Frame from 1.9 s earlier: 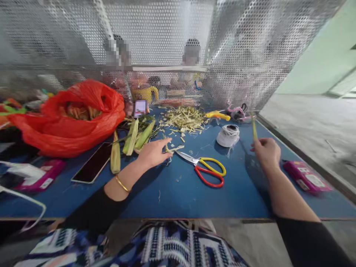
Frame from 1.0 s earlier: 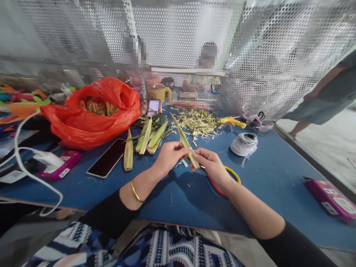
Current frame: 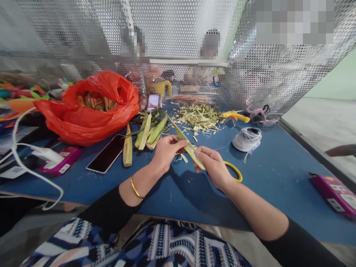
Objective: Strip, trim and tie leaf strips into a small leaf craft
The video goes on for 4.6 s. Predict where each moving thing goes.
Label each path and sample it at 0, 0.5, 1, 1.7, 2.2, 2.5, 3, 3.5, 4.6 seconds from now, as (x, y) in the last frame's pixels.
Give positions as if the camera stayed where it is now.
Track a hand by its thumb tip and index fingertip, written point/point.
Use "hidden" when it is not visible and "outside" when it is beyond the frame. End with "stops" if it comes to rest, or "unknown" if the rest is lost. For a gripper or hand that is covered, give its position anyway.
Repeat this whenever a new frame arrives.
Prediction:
narrow tapered yellow-green leaf: (186, 144) (199, 163) (211, 148) (270, 132) (222, 145) (216, 151) (225, 144) (224, 142) (215, 127)
left hand: (191, 140)/(184, 142) (201, 157)/(198, 163) (197, 149)/(194, 158) (188, 126)/(189, 130) (225, 157)/(216, 153) (215, 146)/(209, 154) (223, 159)/(212, 159) (214, 159)/(213, 160) (211, 146)/(208, 149)
right hand: (193, 151)/(196, 160) (196, 147)/(202, 156) (212, 138)/(216, 145) (280, 120)/(280, 129) (223, 134)/(226, 143) (217, 138)/(219, 147) (229, 132)/(230, 140) (226, 134)/(227, 139) (208, 147)/(211, 148)

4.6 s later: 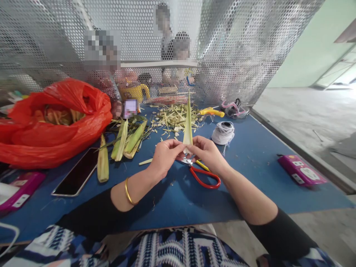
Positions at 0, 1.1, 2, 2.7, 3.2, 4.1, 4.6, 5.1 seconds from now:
narrow tapered yellow-green leaf: (188, 126) (179, 126) (186, 126) (187, 124) (173, 128) (218, 133) (235, 135) (235, 135)
left hand: (188, 145)/(185, 149) (188, 143)/(185, 147) (190, 147)/(189, 151) (190, 146)/(187, 150) (186, 141)/(184, 144) (153, 148)/(158, 148) (124, 154)/(124, 154) (139, 148)/(136, 149)

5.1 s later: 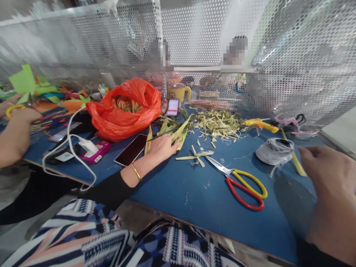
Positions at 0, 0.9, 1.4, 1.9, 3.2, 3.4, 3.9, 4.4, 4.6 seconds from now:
green husk with long dark blade: (164, 128) (169, 129) (168, 124) (176, 120) (180, 129) (179, 129) (183, 132) stops
thick rolled green husk: (181, 133) (179, 144) stops
left hand: (178, 144)/(175, 144) (168, 136)/(165, 136) (164, 132)/(164, 131) (176, 126)/(176, 124) (186, 134)/(181, 138) (184, 133)/(179, 136) (182, 137)/(182, 135) (186, 138)/(185, 143) (192, 144)/(187, 144)

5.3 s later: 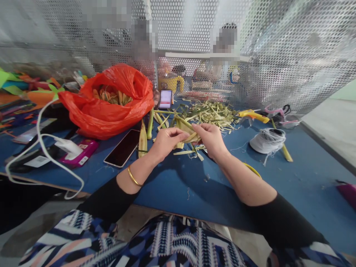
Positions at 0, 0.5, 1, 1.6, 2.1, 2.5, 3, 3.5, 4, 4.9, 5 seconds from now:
green husk with long dark blade: (185, 129) (186, 129) (185, 130) (192, 125) (220, 118) (231, 114) (207, 115) (194, 119) (187, 115) (146, 134) (146, 160)
broad pale yellow husk layer: hidden hidden hidden (155, 113) (139, 108) (126, 104) (163, 143) stops
left hand: (190, 134)/(188, 137) (183, 134)/(185, 137) (179, 126)/(179, 129) (143, 102)/(144, 108) unknown
right hand: (190, 124)/(193, 133) (187, 121)/(189, 133) (184, 135)/(188, 136) (197, 130)/(201, 130) (225, 120)/(233, 119) (236, 118)/(242, 116) (215, 120)/(219, 119) (202, 123)/(214, 117) (209, 122)/(208, 126) (239, 136)/(240, 134) (236, 138)/(237, 137)

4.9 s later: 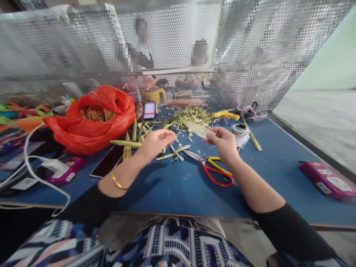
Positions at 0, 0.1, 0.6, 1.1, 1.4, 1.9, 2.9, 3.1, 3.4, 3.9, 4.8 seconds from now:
green husk with long dark blade: (127, 143) (128, 167) stops
pale triangular leaf piece: (197, 129) (192, 130) (187, 139) (185, 136) (185, 132) (188, 129) (195, 131) (193, 130) (190, 132) (192, 131) (194, 131)
left hand: (176, 137)/(176, 136) (194, 137)/(191, 141) (184, 131)/(182, 137) (172, 118)/(176, 131) (197, 142)/(193, 145) (195, 142)/(194, 145) (198, 143)/(195, 151) (198, 142)/(194, 151) (193, 139)/(191, 145) (198, 140)/(193, 150) (193, 140)/(188, 149)
right hand: (205, 134)/(208, 132) (202, 136)/(205, 135) (190, 149)/(198, 155) (189, 147)/(198, 155) (192, 142)/(198, 152) (192, 142)/(197, 148) (194, 148)/(195, 150) (193, 146)/(195, 149) (193, 148)/(197, 150) (195, 147)/(199, 150) (225, 112)/(224, 116)

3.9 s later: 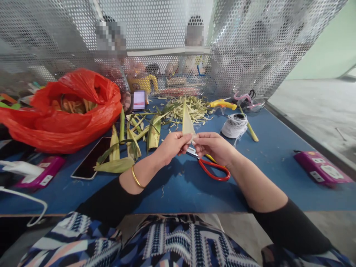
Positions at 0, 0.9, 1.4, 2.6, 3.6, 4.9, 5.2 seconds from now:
pale triangular leaf piece: (187, 123) (189, 122) (192, 120) (203, 133) (183, 117) (169, 115) (177, 113)
scissors with red and yellow handles: (203, 159) (203, 159) (203, 159) (203, 159) (203, 159) (203, 157) (219, 136)
left hand: (194, 133)/(188, 144) (188, 133)/(183, 143) (191, 134)/(182, 144) (197, 130)/(197, 144) (189, 131)/(185, 132) (171, 115)/(169, 117) (179, 113)/(175, 114)
right hand: (191, 141)/(195, 144) (223, 101)/(223, 105) (183, 130)/(186, 131) (208, 109)/(209, 118) (187, 135)/(184, 138) (216, 166)/(204, 151) (217, 147)/(211, 133)

